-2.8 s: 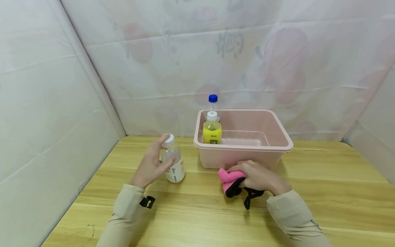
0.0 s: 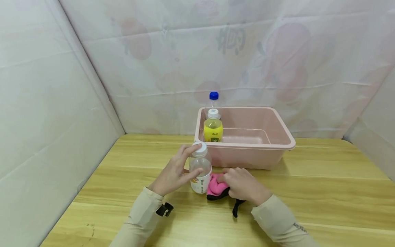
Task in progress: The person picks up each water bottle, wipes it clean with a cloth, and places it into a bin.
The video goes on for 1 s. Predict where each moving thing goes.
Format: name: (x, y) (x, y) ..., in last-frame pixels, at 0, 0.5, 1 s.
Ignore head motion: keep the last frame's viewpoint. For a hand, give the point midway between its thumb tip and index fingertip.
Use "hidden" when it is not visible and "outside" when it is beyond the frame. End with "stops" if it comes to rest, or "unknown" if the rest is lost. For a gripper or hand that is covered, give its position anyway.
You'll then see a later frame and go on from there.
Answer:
pink and black cloth: (218, 187) (220, 176) (221, 160)
right hand: (233, 188) (231, 174) (234, 159)

